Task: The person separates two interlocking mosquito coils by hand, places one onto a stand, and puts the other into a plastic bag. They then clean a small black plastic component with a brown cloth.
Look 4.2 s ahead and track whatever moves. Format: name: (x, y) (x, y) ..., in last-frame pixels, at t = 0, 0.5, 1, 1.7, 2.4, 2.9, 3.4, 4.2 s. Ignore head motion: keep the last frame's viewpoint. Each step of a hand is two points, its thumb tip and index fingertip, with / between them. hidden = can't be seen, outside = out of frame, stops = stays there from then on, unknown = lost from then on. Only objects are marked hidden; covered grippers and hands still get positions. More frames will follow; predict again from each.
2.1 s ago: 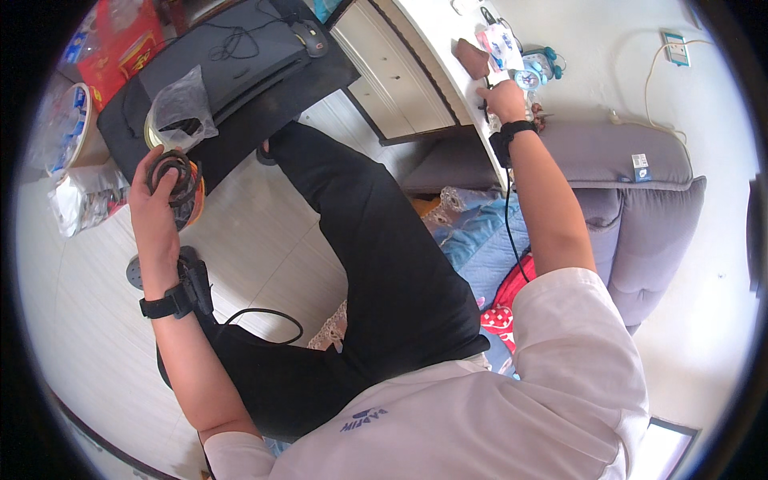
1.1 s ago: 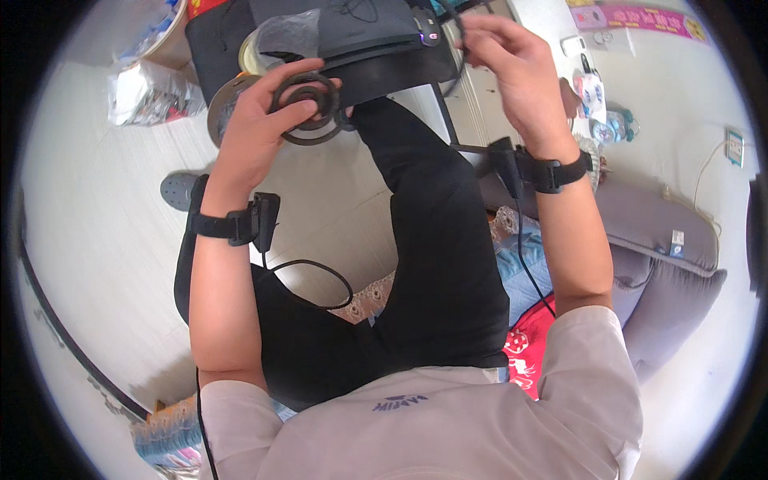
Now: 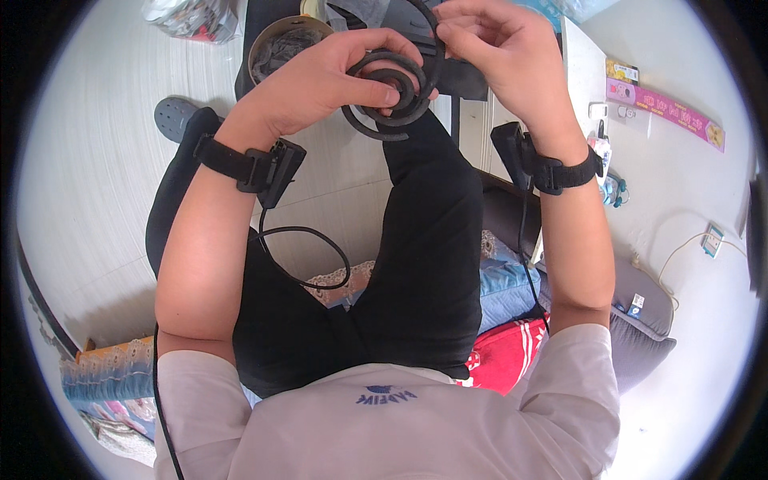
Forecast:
black spiral mosquito coil: (386, 94) (383, 86) (384, 79) (368, 81) (356, 77) (362, 73) (364, 48) (314, 18)
curved black coil piece: (438, 46) (532, 100) (571, 208) (566, 201) (574, 176) (569, 178) (482, 67) (395, 22)
curved black coil piece: (571, 185) (571, 185) (571, 185) (571, 185) (571, 185) (564, 192) (476, 94) (393, 31)
left hand: (397, 100)/(420, 66) (390, 85)/(414, 58) (385, 64)/(408, 53) (371, 72)/(389, 56) (355, 67)/(373, 50) (360, 61)/(377, 50) (349, 31)/(374, 30) (296, 7)/outside
right hand: (447, 32)/(443, 22) (536, 102)/(538, 84) (572, 208)/(568, 204) (567, 198)/(567, 195) (571, 190)/(572, 191) (562, 182)/(567, 183) (470, 70)/(476, 59) (396, 22)/(394, 23)

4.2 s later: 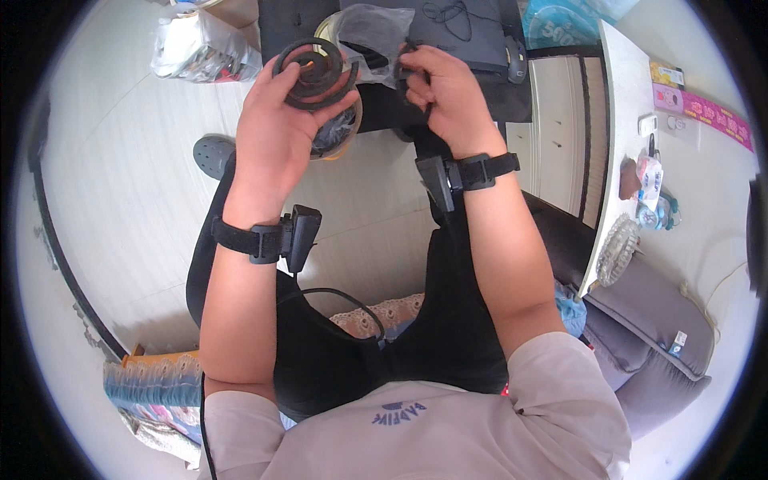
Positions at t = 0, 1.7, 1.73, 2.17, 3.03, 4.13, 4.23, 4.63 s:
black spiral mosquito coil: (313, 73) (300, 81) (302, 80) (332, 81) (395, 121) hidden hidden hidden
curved black coil piece: (408, 58) (380, 55) (379, 55) (366, 74) (452, 51) (425, 49) (399, 65) (322, 91)
curved black coil piece: (401, 77) (337, 91) (339, 91) (367, 95) (456, 57) (424, 52) (397, 69) (325, 104)
left hand: (290, 66)/(311, 52) (327, 85)/(308, 63) (328, 85)/(309, 63) (353, 92)/(336, 64) (392, 126)/(385, 112) (399, 85)/(408, 80) (378, 75)/(402, 71) (318, 98)/(330, 82)
right hand: (409, 58)/(408, 59) (383, 41)/(374, 31) (382, 41)/(373, 32) (358, 57)/(356, 56) (466, 43)/(461, 43) (434, 68)/(430, 57) (414, 90)/(411, 75) (373, 100)/(362, 89)

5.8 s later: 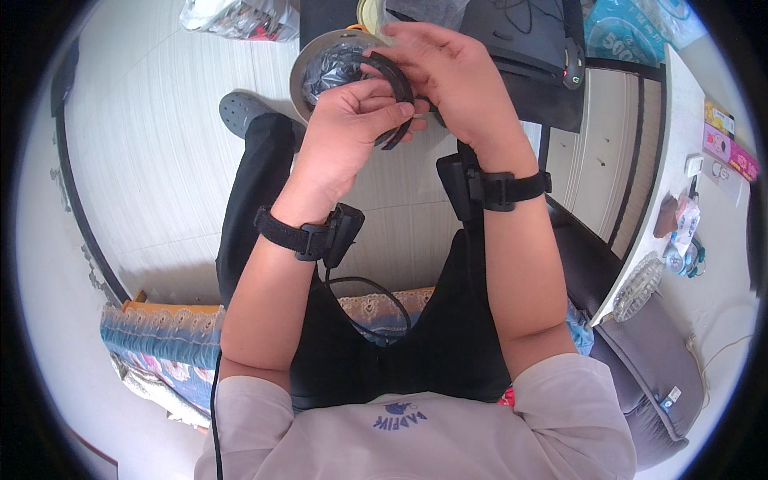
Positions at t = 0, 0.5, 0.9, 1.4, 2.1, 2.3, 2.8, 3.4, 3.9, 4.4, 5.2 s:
curved black coil piece: (403, 94) (404, 86) (396, 142) outside outside outside outside outside outside outside outside
curved black coil piece: (397, 101) (397, 86) (387, 144) outside outside outside outside outside outside outside outside
brown cloth: (665, 217) (665, 217) (662, 196) (616, 446) hidden hidden hidden outside outside stops
left hand: (405, 103)/(416, 93) (405, 86)/(413, 62) (403, 190)/(406, 125) outside outside outside outside outside outside outside outside
right hand: (412, 40)/(394, 31) (614, 110)/(590, 91) (654, 195)/(667, 191) (649, 416)/(692, 397) unknown

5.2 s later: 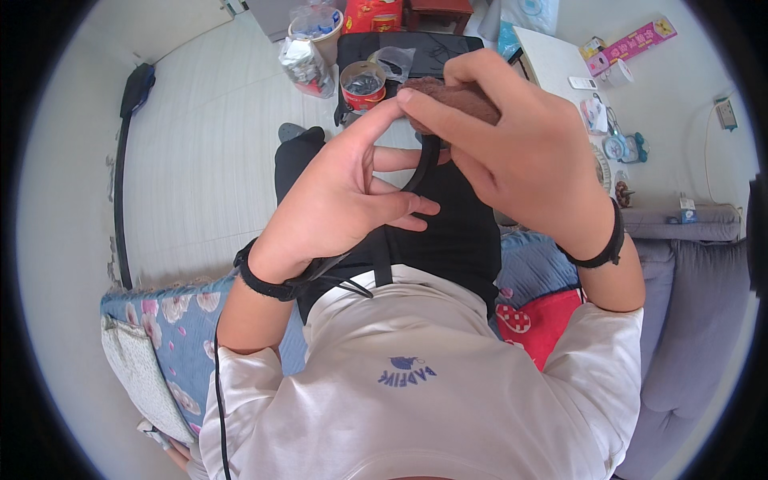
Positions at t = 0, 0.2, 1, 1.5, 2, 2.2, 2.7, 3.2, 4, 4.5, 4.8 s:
curved black coil piece: (432, 146) (424, 153) (423, 161) (416, 139) (409, 138) (407, 140) (405, 150) (405, 147) (395, 164) (386, 172) (385, 153)
curved black coil piece: (425, 150) (418, 158) (416, 165) (409, 143) (402, 138) (401, 141) (398, 155) (401, 153) (391, 168) (380, 177) (381, 155)
brown cloth: (454, 106) (453, 129) (447, 133) (453, 122) (432, 165) (426, 164) (437, 151) (458, 115) (417, 149) (412, 157) (408, 172)
left hand: (406, 201)/(411, 105) (402, 201)/(411, 106) (401, 203)/(409, 104) (396, 187)/(393, 96) (391, 150)/(410, 118) (388, 134)/(414, 122) (397, 153)/(419, 120) (407, 170)/(425, 125) (387, 126)/(407, 124) (390, 129)/(401, 130) (381, 122)/(397, 118)
right hand: (475, 137)/(424, 105) (476, 156)/(423, 125) (467, 154)/(420, 123) (466, 150)/(416, 115) (429, 194)/(411, 171) (425, 193)/(414, 173) (447, 176)/(410, 151) (458, 140)/(425, 111) (425, 167)/(388, 146) (418, 179)/(388, 162) (409, 199)/(381, 181)

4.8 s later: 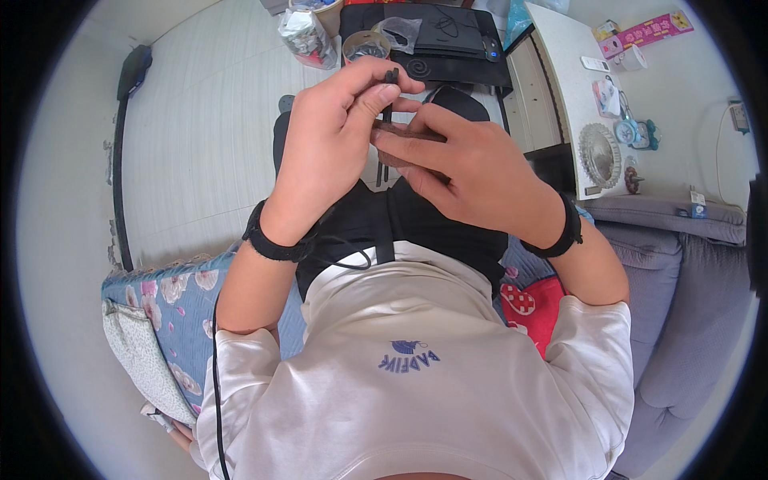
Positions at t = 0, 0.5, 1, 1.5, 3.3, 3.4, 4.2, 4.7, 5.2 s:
curved black coil piece: (389, 120) (375, 115) (364, 112) (353, 105) (391, 128) (393, 128) (384, 119) (352, 88) (375, 94)
curved black coil piece: (384, 122) (368, 118) (358, 115) (347, 110) (383, 132) (385, 132) (379, 124) (349, 94) (370, 103)
brown cloth: (414, 142) (409, 212) (414, 124) (384, 192) (416, 83) (415, 81) (453, 88) (473, 157) (423, 147)
left hand: (385, 87)/(403, 82) (362, 70)/(383, 65) (324, 59)/(352, 48) (304, 61)/(334, 45) (370, 92)/(380, 73) (373, 94)/(380, 73) (365, 90)/(370, 71) (324, 69)/(326, 59) (343, 80)/(334, 67)
right hand: (415, 170)/(384, 150) (402, 210)/(367, 181) (414, 141)/(373, 104) (389, 207)/(347, 176) (404, 93)/(389, 51) (405, 88)/(391, 45) (450, 63)/(454, 29) (455, 101)/(461, 106) (406, 91)/(426, 122)

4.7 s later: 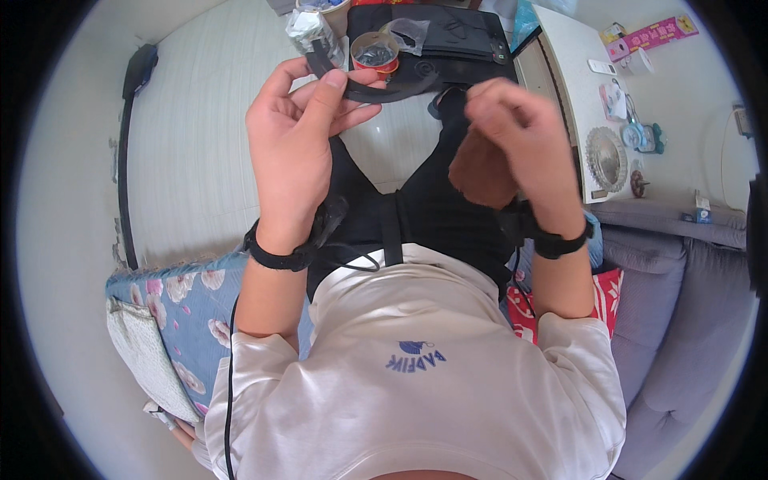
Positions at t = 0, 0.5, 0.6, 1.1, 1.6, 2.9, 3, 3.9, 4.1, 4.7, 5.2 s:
curved black coil piece: (366, 91) (389, 97) (389, 95) (393, 93) (380, 87) (383, 100) (380, 100) (389, 102) (388, 100) (359, 100) (353, 93)
curved black coil piece: (364, 97) (384, 106) (384, 108) (380, 111) (381, 124) (302, 103) (299, 103) (314, 114) (310, 113) (276, 133) (273, 131)
brown cloth: (486, 162) (436, 151) (436, 154) (434, 153) (438, 157) (434, 162) (440, 160) (456, 130) (419, 110) (398, 110) (397, 100)
left hand: (339, 71)/(340, 61) (358, 83)/(349, 69) (359, 82)/(347, 69) (362, 84)/(348, 69) (340, 80)/(333, 58) (346, 79)/(364, 71) (344, 78)/(361, 70) (382, 98)/(382, 83) (378, 95)/(378, 81) (313, 100)/(330, 86) (306, 90)/(321, 74)
right hand: (469, 106)/(474, 111) (420, 95)/(439, 126) (420, 100)/(435, 126) (438, 90)/(429, 104) (430, 99)/(424, 115) (455, 95)/(433, 97) (462, 94)/(442, 92) (434, 114)/(435, 79) (410, 118)/(407, 89) (401, 136)/(395, 102) (404, 125)/(391, 90)

